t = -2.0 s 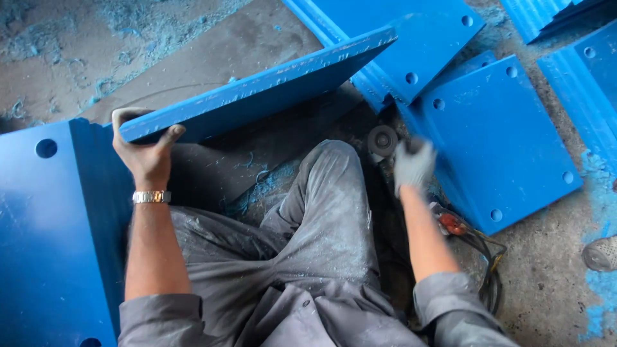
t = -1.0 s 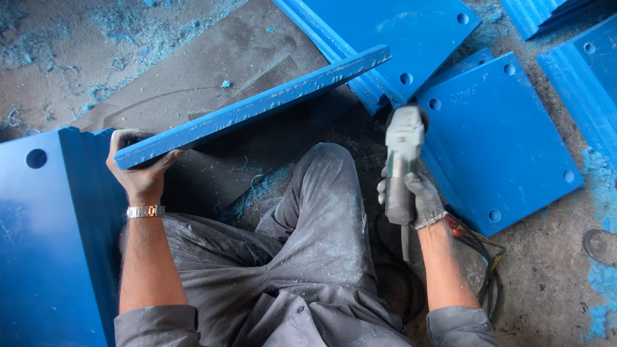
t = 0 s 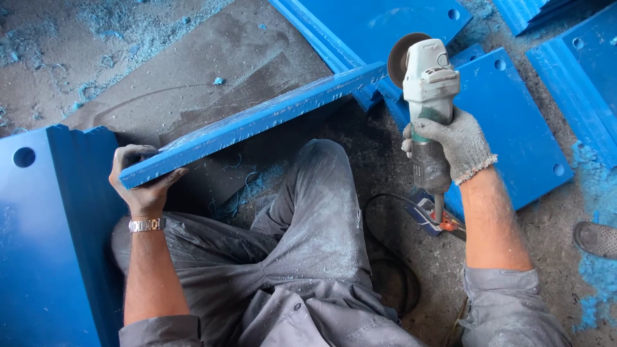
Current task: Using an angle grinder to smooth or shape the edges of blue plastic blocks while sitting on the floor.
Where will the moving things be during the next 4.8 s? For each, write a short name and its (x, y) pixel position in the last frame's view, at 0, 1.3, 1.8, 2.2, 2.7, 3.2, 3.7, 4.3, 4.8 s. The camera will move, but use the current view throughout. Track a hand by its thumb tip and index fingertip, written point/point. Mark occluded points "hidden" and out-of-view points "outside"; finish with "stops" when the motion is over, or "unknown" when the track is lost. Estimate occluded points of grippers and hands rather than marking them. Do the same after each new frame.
blue plastic block with corner holes: (255, 123) (255, 125) (251, 126) (250, 123) (250, 125) (245, 127) (241, 128) (235, 127) (228, 133)
corded angle grinder: (428, 114) (380, 131) (352, 142) (394, 126) (256, 182) (327, 156) (234, 185) (169, 212) (193, 208)
left hand: (187, 166)/(152, 154) (189, 168)/(153, 156) (185, 170)/(147, 156) (183, 169)/(149, 161) (181, 170)/(147, 161) (179, 171)/(142, 161) (176, 171)/(140, 161) (172, 167)/(142, 159) (177, 169)/(144, 162)
right hand: (416, 125)/(415, 111) (372, 156)/(375, 139) (350, 165)/(353, 147) (385, 142)/(383, 127) (258, 209)/(269, 178) (321, 168)/(326, 154) (237, 208)/(246, 186) (184, 231)/(194, 206) (209, 224)/(215, 200)

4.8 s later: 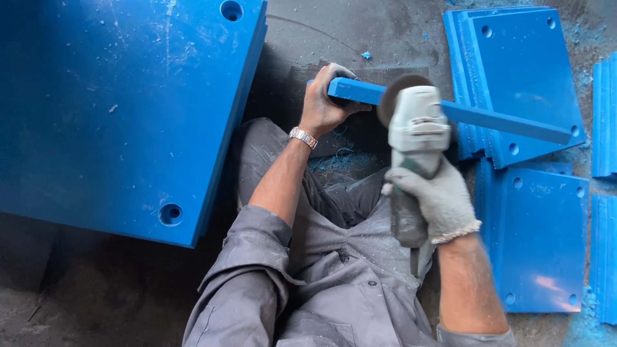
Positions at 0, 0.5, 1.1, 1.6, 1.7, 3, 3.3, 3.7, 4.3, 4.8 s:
blue plastic block with corner holes: (449, 112) (451, 109) (455, 115) (455, 115) (454, 118) (534, 59) (445, 41) (477, 82) (483, 117) (489, 130)
corded angle grinder: (415, 156) (427, 158) (425, 169) (366, 174) (382, 176) (562, 246) (548, 250) (573, 247) (573, 238) (397, 224)
left hand: (366, 106)/(350, 80) (366, 107)/(351, 79) (367, 110)/(353, 83) (362, 110)/(354, 88) (360, 113)/(353, 89) (550, 11)/outside (549, 52)/(566, 36) (571, 87)/(600, 70) (419, 118)/(404, 86) (404, 131)/(392, 107)
right hand: (395, 175)/(401, 157) (406, 175)/(410, 157) (406, 183)/(410, 165) (360, 191)/(360, 169) (377, 191)/(375, 172) (569, 251)/(550, 231) (555, 256)/(537, 235) (574, 259)/(558, 231) (574, 262)/(544, 220) (390, 257)/(391, 216)

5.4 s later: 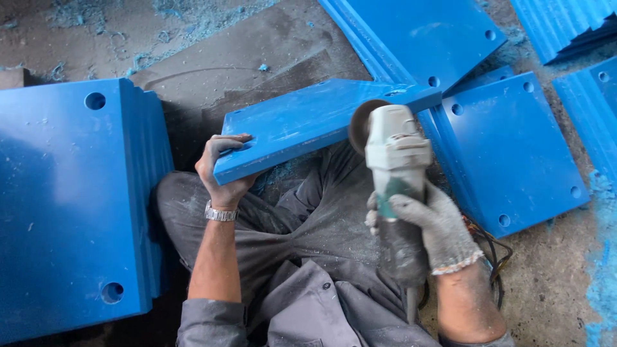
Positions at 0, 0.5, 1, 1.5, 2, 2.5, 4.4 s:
blue plastic block with corner holes: (318, 120) (312, 86) (281, 83) (327, 86) (333, 95) (329, 110) (300, 33)
corded angle grinder: (397, 185) (496, 183) (484, 192) (488, 182) (422, 186) (277, 228) (468, 183)
left hand: (269, 159)/(241, 143) (257, 107)/(225, 94) (384, 5)/outside (399, 60)/(399, 43) (253, 130)/(218, 110) (253, 154)/(224, 139) outside
right hand: (396, 202)/(383, 180) (505, 181)/(479, 169) (490, 191)/(468, 179) (489, 192)/(474, 172) (419, 206)/(405, 181) (271, 256)/(271, 221) (472, 180)/(455, 174)

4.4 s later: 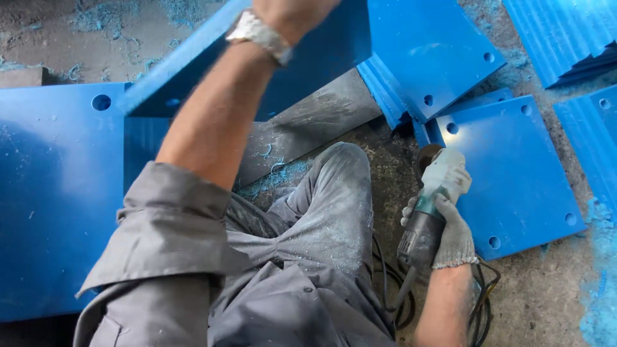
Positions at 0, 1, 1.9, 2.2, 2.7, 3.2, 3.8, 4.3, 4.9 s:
blue plastic block with corner holes: (270, 53) (276, 111) (291, 127) (282, 127) (282, 128) (280, 131) (270, 126) (273, 121) (268, 121)
corded angle grinder: (433, 202) (421, 172) (431, 168) (412, 170) (394, 176) (346, 181) (341, 175) (347, 171) (314, 176)
left hand: outside/(314, 7) (217, 143)/(172, 108) (234, 176)/(207, 147) (231, 175)/(204, 149) (231, 176)/(203, 148) (232, 177)/(205, 149) (234, 173)/(203, 151) (232, 167)/(204, 139) (224, 165)/(166, 118)
right hand: (435, 199)/(423, 193) (416, 186)/(408, 157) (418, 184)/(417, 162) (396, 186)/(396, 172) (381, 201)/(389, 181) (332, 214)/(339, 190) (329, 198)/(334, 177) (333, 191)/(337, 175) (301, 197)/(306, 175)

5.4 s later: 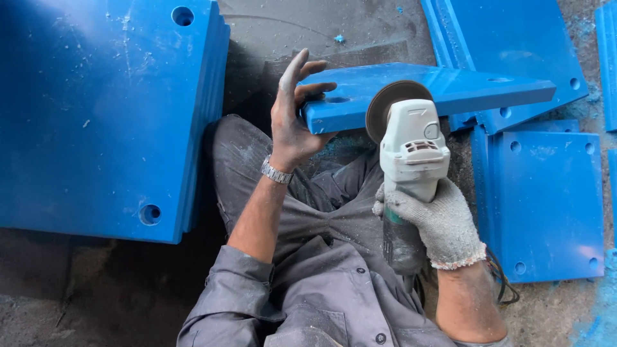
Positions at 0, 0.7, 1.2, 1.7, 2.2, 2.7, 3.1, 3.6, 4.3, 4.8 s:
blue plastic block with corner holes: (419, 93) (378, 93) (391, 94) (535, 74) (583, 90) (464, 71) (487, 69) (474, 72) (374, 86) (217, 115)
corded angle grinder: (409, 173) (373, 180) (430, 193) (436, 206) (589, 215) (470, 192) (468, 190) (467, 182) (443, 171) (443, 171)
left hand: (347, 125)/(302, 57) (351, 132)/(303, 59) (338, 133)/(329, 89) (349, 144)/(346, 112) (349, 136)/(351, 111) (318, 62)/(281, 46) (335, 55)/(297, 42) (324, 65)/(276, 51) (302, 134)/(286, 119) (219, 214)/(203, 197)
right hand: (385, 201)/(384, 188) (362, 209)/(366, 184) (425, 213)/(420, 179) (433, 222)/(420, 204) (600, 226)/(566, 196) (453, 195)/(492, 185) (461, 202)/(479, 186) (454, 199)/(472, 184) (421, 143)/(415, 141) (371, 160)/(359, 154)

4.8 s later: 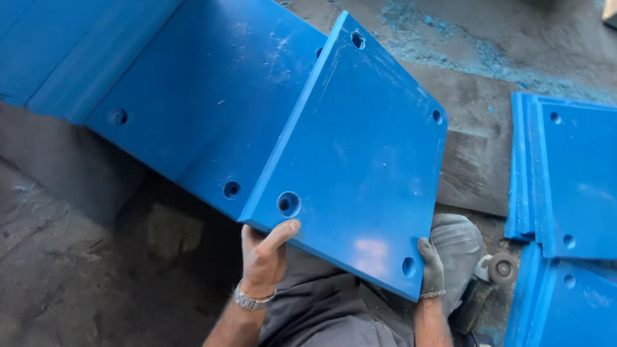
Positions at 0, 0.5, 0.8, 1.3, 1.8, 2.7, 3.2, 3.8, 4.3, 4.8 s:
blue plastic block with corner holes: (357, 154) (226, 114) (213, 94) (209, 79) (221, 78) (351, 103) stops
blue plastic block with corner holes: (588, 178) (588, 178) (588, 178) (588, 178) (588, 178) (588, 178) (588, 178) (593, 209) (615, 242) outside
left hand: (295, 225)/(286, 204) (162, 177)/(127, 188) (133, 132)/(100, 138) (133, 110)/(81, 121) (111, 102)/(84, 112) (401, 226)/(403, 220) (436, 239)/(437, 227) (439, 246)/(436, 235) (436, 239)/(432, 233) (554, 237)/(548, 224)
right hand: (424, 240)/(411, 228) (290, 187)/(301, 193) (265, 153)/(285, 180) (255, 151)/(278, 172) (252, 170)/(290, 170) (391, 227)/(393, 214) outside (558, 260)/(564, 259) (566, 309)/(595, 317) outside

